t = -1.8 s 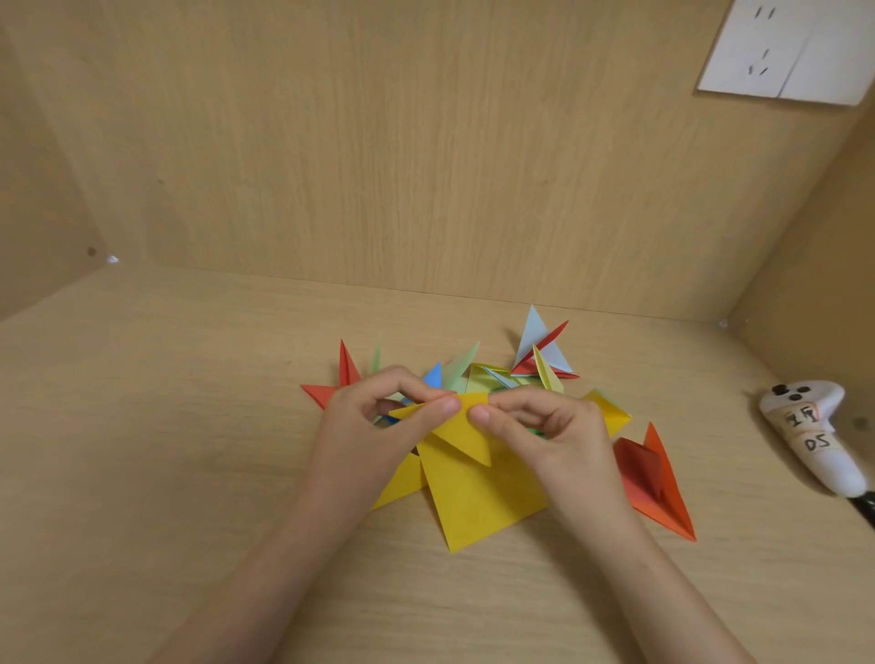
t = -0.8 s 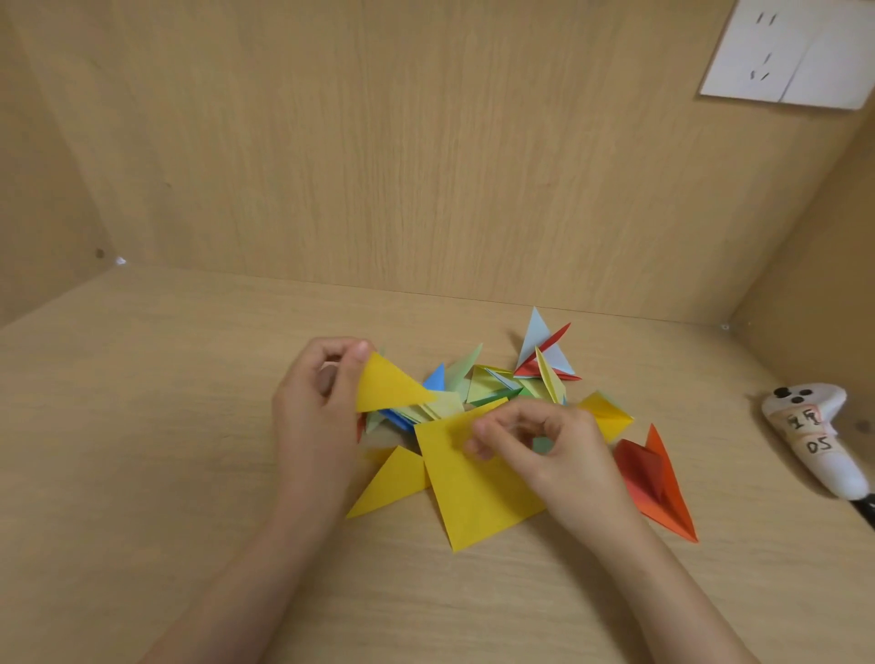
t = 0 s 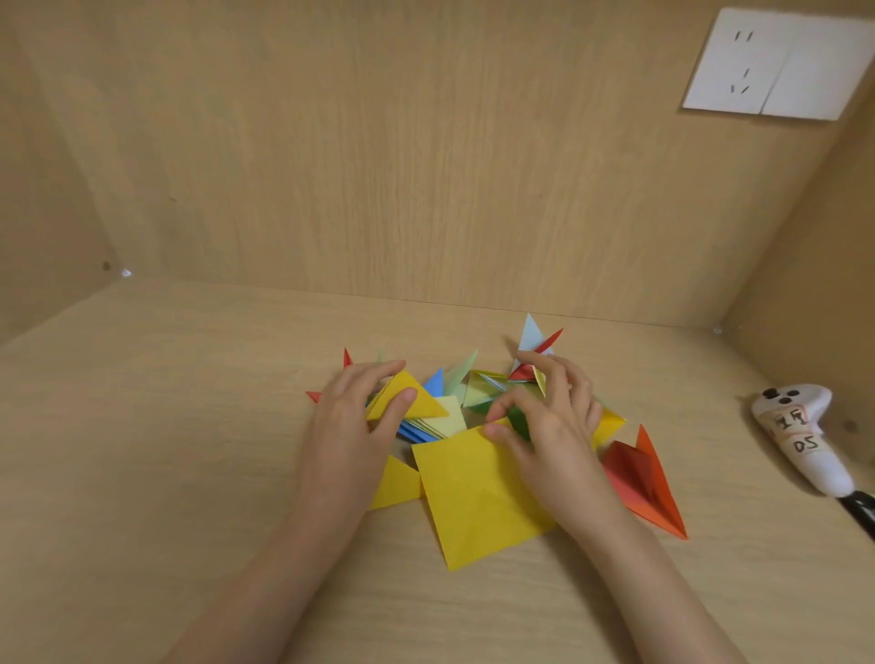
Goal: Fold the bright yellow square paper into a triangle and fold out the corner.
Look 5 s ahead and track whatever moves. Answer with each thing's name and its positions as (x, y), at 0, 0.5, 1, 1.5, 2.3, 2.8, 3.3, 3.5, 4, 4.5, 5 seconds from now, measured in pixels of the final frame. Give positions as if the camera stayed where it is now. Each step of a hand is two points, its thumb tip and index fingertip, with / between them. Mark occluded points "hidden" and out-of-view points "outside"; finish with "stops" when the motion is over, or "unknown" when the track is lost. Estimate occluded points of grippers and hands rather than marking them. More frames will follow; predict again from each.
small folded yellow paper triangle: (407, 396) (426, 412) (426, 412) (426, 412) (426, 412) hidden hidden hidden hidden hidden hidden
bright yellow square paper: (483, 493) (479, 404) (441, 394) (454, 355) (454, 368) (442, 391) (448, 391) (450, 390) (446, 389) (435, 388) (443, 389)
left hand: (409, 387)/(408, 361) (456, 399)/(451, 353) (406, 364)/(405, 369) (403, 360)/(411, 372) (430, 388)/(406, 346) (450, 408)/(429, 360) (451, 411)/(438, 376) (466, 435)/(451, 385) (467, 433)/(451, 379) (459, 419)/(445, 363) (467, 426)/(451, 378)
right hand: (481, 426)/(491, 421) (531, 371)/(543, 376) (502, 392)/(490, 398) (519, 387)/(497, 392) (512, 390)/(517, 364) (494, 407)/(492, 382) (457, 422)/(465, 438) (466, 419)/(473, 439) (512, 387)/(506, 396) (479, 407)/(478, 400) (462, 412)/(485, 430)

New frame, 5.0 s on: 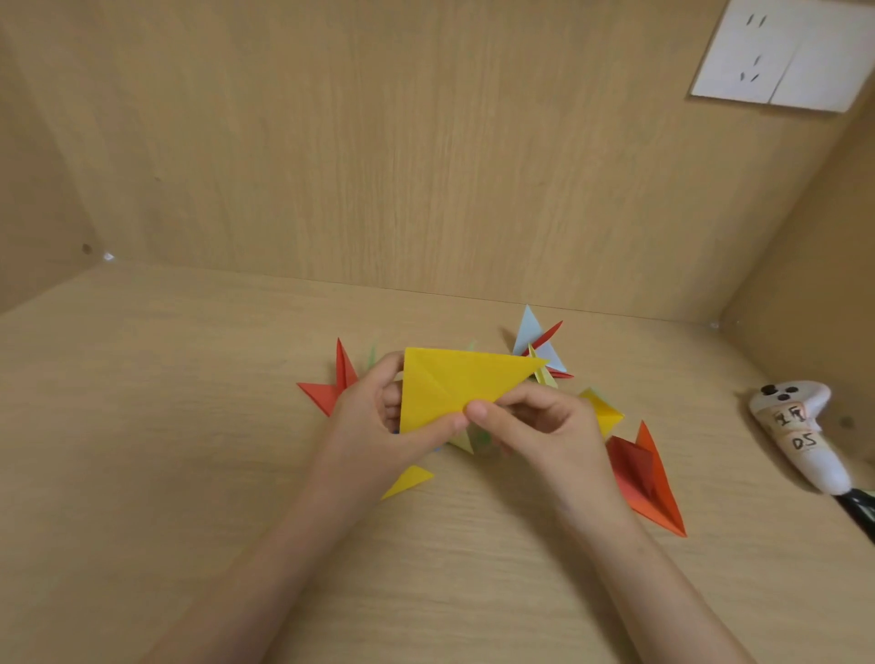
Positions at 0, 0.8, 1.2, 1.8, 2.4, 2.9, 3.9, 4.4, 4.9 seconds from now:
bright yellow square paper: (451, 385) (495, 369) (468, 389) (477, 367) (477, 372) (430, 418) (474, 422) (457, 439) (445, 443)
left hand: (466, 421)/(450, 371) (469, 415)/(427, 306) (452, 410)/(453, 388) (444, 395)/(445, 371) (455, 400)/(449, 366) (437, 381)/(432, 371) (447, 399)/(443, 387) (461, 402)/(466, 387) (451, 399)/(459, 397)
right hand: (462, 407)/(485, 425) (512, 386)/(505, 382) (488, 407)/(481, 390) (491, 399)/(492, 387) (488, 400)/(499, 369) (446, 426)/(456, 400) (483, 391)/(453, 405) (466, 409)/(451, 433) (452, 422)/(449, 427)

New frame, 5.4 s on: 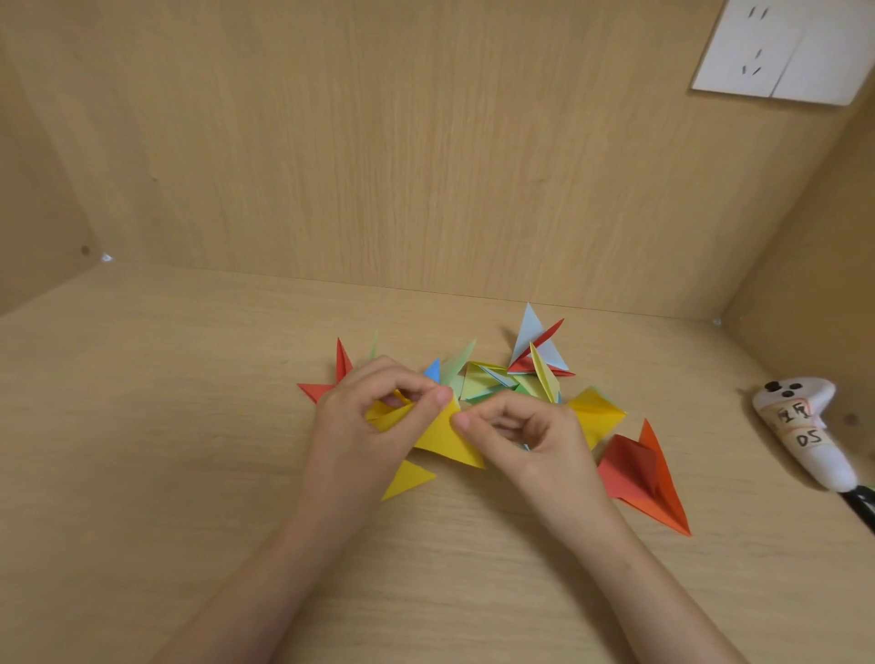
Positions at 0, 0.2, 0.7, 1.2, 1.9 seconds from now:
bright yellow square paper: (442, 434) (433, 420) (383, 379) (434, 417) (453, 410)
left hand: (450, 393)/(444, 401) (430, 379)/(429, 389) (360, 337)/(366, 350) (433, 379)/(430, 389) (390, 352)/(403, 365)
right hand: (453, 420)/(455, 433) (453, 418)/(455, 436) (472, 409)/(476, 431) (446, 428)/(450, 411) (489, 393)/(483, 387)

